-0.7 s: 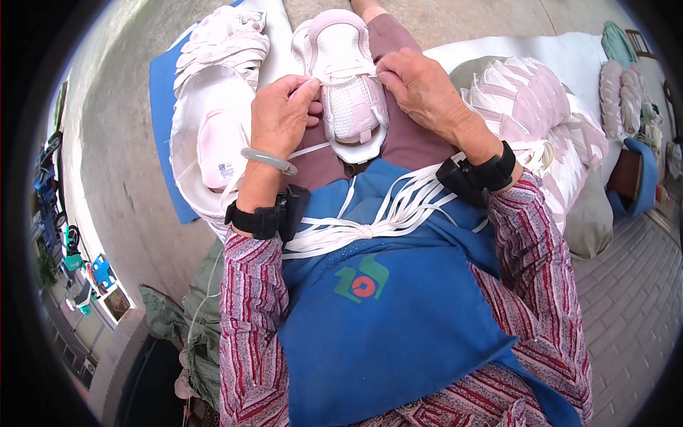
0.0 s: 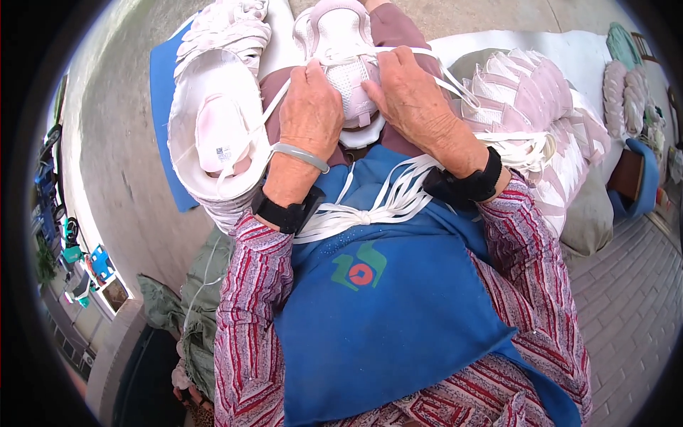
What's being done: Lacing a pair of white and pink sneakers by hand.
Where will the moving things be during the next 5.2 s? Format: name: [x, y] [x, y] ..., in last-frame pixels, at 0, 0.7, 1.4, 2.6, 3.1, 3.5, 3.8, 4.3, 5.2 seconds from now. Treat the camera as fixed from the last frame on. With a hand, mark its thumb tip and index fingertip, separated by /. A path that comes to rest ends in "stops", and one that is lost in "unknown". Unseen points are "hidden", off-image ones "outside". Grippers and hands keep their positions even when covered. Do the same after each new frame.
white shoelace: [346, 58] [342, 56] [332, 57] [342, 80] [365, 126] [359, 117] [341, 73] [348, 91] [348, 94]
left hand: [329, 83]/[318, 62] [327, 78]/[315, 61] [325, 75]/[320, 62] [334, 71]/[359, 88] [445, 229]/[437, 233] [346, 118]/[367, 131] [351, 82]/[368, 91] [358, 116]/[366, 139] [347, 143]/[354, 170]
right hand: [371, 81]/[383, 65] [375, 73]/[370, 60] [339, 72]/[344, 68] [327, 247]/[342, 236] [350, 88]/[333, 106] [385, 201]/[381, 208] [376, 170]/[379, 165] [382, 100]/[386, 91] [374, 57]/[370, 60]

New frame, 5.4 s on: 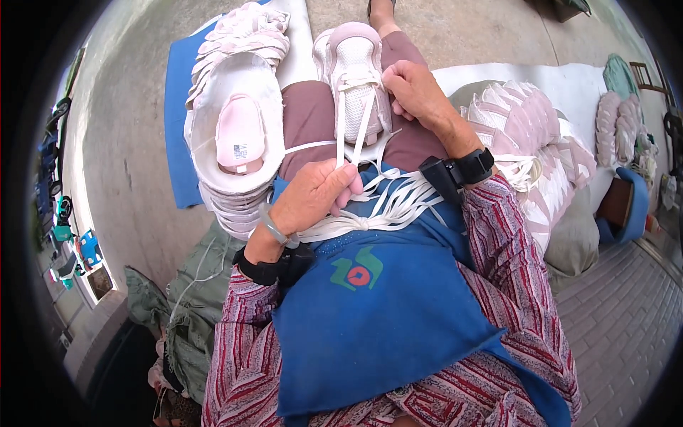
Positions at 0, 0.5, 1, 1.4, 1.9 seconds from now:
left hand: [351, 168]/[354, 193] [359, 150]/[357, 159] [340, 88]/[337, 81] [336, 92]/[331, 89] [341, 107]/[336, 126]
right hand: [382, 82]/[384, 91] [363, 124]/[354, 134] [357, 132]/[361, 148] [360, 132]/[359, 144] [364, 151]/[366, 156]

